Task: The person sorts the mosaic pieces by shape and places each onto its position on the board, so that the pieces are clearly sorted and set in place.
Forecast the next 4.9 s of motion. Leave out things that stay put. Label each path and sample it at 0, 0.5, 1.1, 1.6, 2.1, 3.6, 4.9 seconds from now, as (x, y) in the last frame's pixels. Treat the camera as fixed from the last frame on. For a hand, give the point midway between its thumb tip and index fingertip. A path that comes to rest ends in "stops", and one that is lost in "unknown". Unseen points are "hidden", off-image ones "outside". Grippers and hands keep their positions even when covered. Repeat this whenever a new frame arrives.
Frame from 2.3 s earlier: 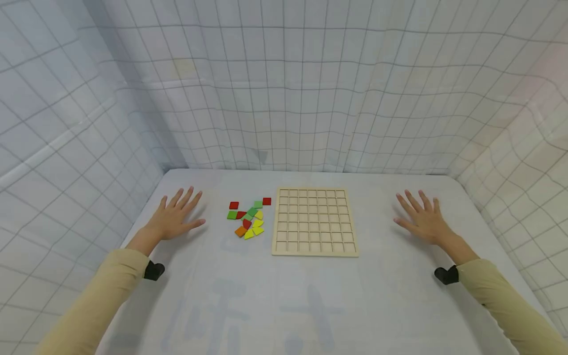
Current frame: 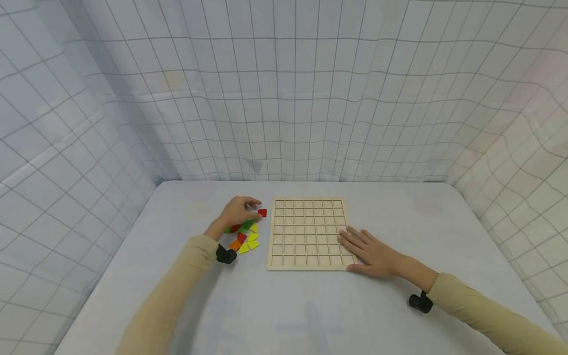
red square tile: (263, 213) (262, 213) (263, 213) (263, 211) (265, 209) (303, 205) (334, 201)
left hand: (252, 210) (253, 212) (254, 213) (254, 212) (256, 211) (294, 205) (325, 201)

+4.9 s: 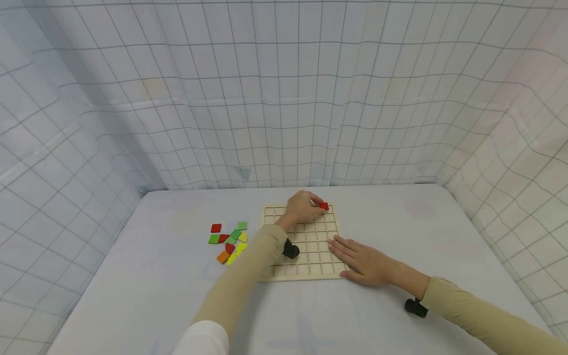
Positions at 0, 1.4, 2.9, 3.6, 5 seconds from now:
left hand: (315, 207) (319, 208) (309, 201) (282, 202) (231, 215)

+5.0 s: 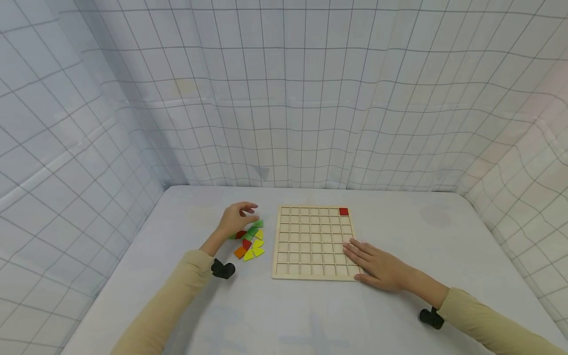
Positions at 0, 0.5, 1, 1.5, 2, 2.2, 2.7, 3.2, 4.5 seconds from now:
mint green square tile: (259, 224) (259, 224) (259, 224) (260, 220) (260, 221) (260, 219) (264, 215) (272, 211) (308, 211)
left hand: (250, 212) (249, 219) (249, 222) (250, 221) (251, 221) (251, 221) (255, 216) (264, 212) (300, 211)

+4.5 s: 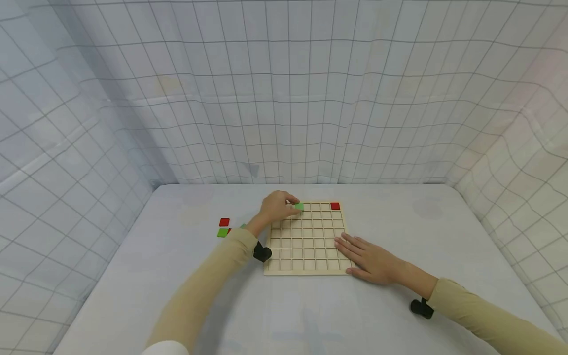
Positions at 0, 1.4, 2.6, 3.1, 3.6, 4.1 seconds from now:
mint green square tile: (299, 207) (323, 205) stops
left hand: (291, 207) (315, 204) (317, 205) (317, 205) (313, 201) (307, 202)

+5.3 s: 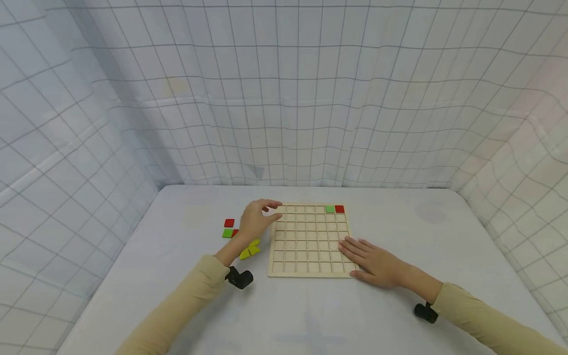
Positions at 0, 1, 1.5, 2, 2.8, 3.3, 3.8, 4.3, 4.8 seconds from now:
left hand: (273, 209) (233, 224) (223, 231) (218, 233) (219, 235) (219, 235) (218, 235) (217, 236) (217, 228)

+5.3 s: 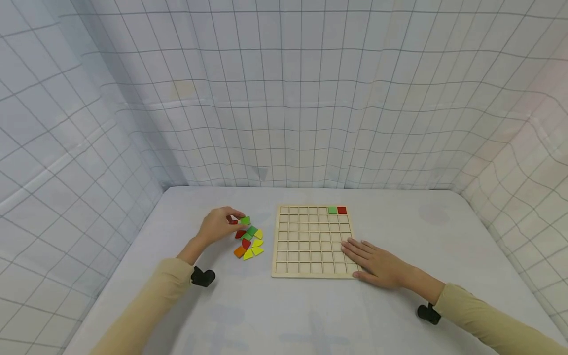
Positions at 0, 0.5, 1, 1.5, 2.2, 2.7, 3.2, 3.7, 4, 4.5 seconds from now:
lime green square tile: (245, 221) (268, 217) (286, 214) (300, 211) (313, 209) (318, 209) (321, 209) stops
left hand: (237, 223) (260, 218) (278, 216) (291, 212) (304, 209) (310, 208) (313, 208) stops

